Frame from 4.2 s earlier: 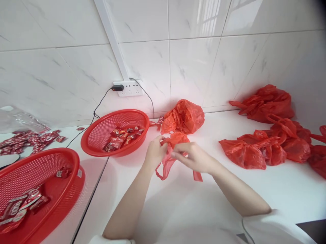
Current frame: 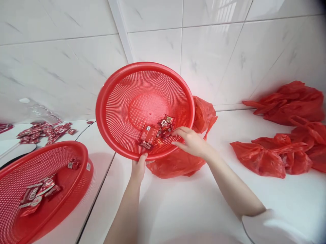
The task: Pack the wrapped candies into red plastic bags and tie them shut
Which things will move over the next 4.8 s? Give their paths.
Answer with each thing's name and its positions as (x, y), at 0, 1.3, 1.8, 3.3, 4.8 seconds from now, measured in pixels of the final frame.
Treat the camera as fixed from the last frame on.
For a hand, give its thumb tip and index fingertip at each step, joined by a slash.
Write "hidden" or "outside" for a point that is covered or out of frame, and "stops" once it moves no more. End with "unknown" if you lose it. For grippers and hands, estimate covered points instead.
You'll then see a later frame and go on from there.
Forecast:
large red candy packet: (148, 135) (148, 137) (149, 136) (162, 136) (160, 137)
small dark wrapped candy: hidden (177, 138) (180, 146) (184, 164) hidden
left hand: (147, 152)/(140, 142) (146, 151)/(139, 141) (147, 151)/(140, 141) (149, 152)/(144, 143) (150, 152)/(147, 143)
right hand: (174, 142)/(172, 136) (177, 136)/(175, 137) (175, 151)/(176, 150) (183, 130)/(181, 126) (165, 159)/(155, 155)

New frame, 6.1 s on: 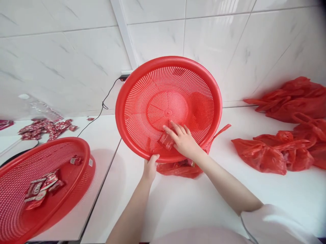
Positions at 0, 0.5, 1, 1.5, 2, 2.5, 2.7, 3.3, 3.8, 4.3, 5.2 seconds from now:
red plastic basket: (169, 109) (162, 110) (146, 108) (166, 108) (167, 111) (153, 109) (155, 110) (141, 109) (139, 108) (166, 110) (142, 95)
large red candy packet: (167, 139) (175, 135) (177, 147) (184, 163) hidden hidden hidden hidden hidden hidden hidden
red and white wrapped candy: hidden (165, 139) (159, 136) (170, 140) (168, 147) (171, 152) (173, 148) (181, 140) (177, 149) hidden hidden
left hand: (159, 154)/(158, 146) (155, 152)/(153, 146) (149, 150)/(144, 143) (158, 151)/(155, 143) (157, 151)/(155, 142) (150, 148)/(147, 140) (150, 148)/(146, 140) (143, 147)/(139, 140) (142, 147)/(138, 140) (151, 149)/(149, 142) (120, 152)/(121, 143)
right hand: (173, 141)/(165, 129) (176, 130)/(172, 133) (177, 151)/(177, 150) (168, 148)/(166, 131) (164, 153)/(160, 139) (169, 156)/(158, 150) (172, 148)/(165, 149) (177, 147)/(184, 144) (176, 155)/(173, 145) (167, 149)/(165, 144) (179, 127)/(175, 128)

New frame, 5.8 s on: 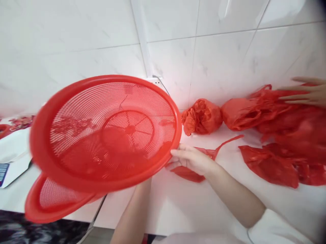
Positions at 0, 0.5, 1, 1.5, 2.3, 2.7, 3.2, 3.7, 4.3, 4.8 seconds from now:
red plastic bag: (193, 169) (193, 169) (193, 169) (193, 169) (190, 162) (193, 156) (189, 146) (185, 152) (177, 153) (179, 149)
red plastic basket: (106, 132) (52, 188) (48, 198) (70, 164) stops
red plastic basket: (109, 146) (133, 132) (141, 128) (142, 126) (144, 124) stops
right hand: (171, 151)/(161, 152) (117, 216)/(108, 217) (91, 203)/(96, 205) (103, 204)/(99, 194) (215, 143)/(210, 136) (217, 120)/(217, 114) (201, 135)/(203, 138) (189, 137)/(185, 129) (198, 134)/(197, 134) (183, 136)/(180, 141)

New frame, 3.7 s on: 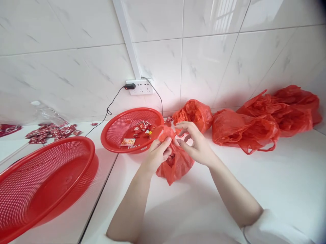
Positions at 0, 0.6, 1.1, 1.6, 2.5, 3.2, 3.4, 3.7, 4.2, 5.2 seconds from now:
red plastic bag: (174, 161) (166, 163) (169, 157) (178, 149) (169, 161) (166, 158) (169, 164) (173, 158) (172, 160) (190, 155)
left hand: (172, 137)/(172, 148) (164, 131)/(173, 138) (170, 139)/(167, 133) (179, 156)/(171, 130) (172, 137)/(180, 141) (169, 135)/(172, 144) (175, 140)/(175, 153) (166, 134)/(172, 141) (170, 135)/(171, 145) (166, 138)/(165, 142)
right hand: (180, 141)/(175, 133) (189, 138)/(188, 138) (174, 140)/(172, 145) (192, 123)/(197, 136) (189, 136)/(183, 137) (193, 149)/(182, 144) (182, 152)/(169, 136) (178, 149)/(166, 132) (178, 136)/(181, 141) (199, 137)/(202, 135)

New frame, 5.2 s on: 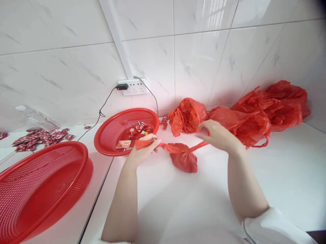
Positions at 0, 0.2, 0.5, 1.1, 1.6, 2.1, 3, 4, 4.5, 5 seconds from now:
red plastic bag: (183, 157) (184, 158) (221, 167) (313, 140) stops
red plastic bag: hidden hidden hidden (176, 122) (169, 129) (166, 146) (168, 146) (177, 164) (173, 167) (170, 163)
left hand: (160, 139)/(160, 143) (156, 136)/(156, 138) (160, 142)/(159, 146) (160, 146)/(160, 149) (165, 145)/(160, 131) (159, 135)/(161, 142) (164, 138)/(156, 152) (166, 167)/(167, 160) (171, 172)/(169, 161) (135, 146)/(146, 146)
right hand: (195, 137)/(197, 134) (185, 157)/(184, 152) (229, 158)/(231, 161) (219, 133)/(218, 135) (173, 132)/(167, 131) (172, 140)/(168, 123) (172, 156)/(165, 161) (196, 159)/(191, 155) (183, 176)/(172, 156) (183, 168)/(174, 162)

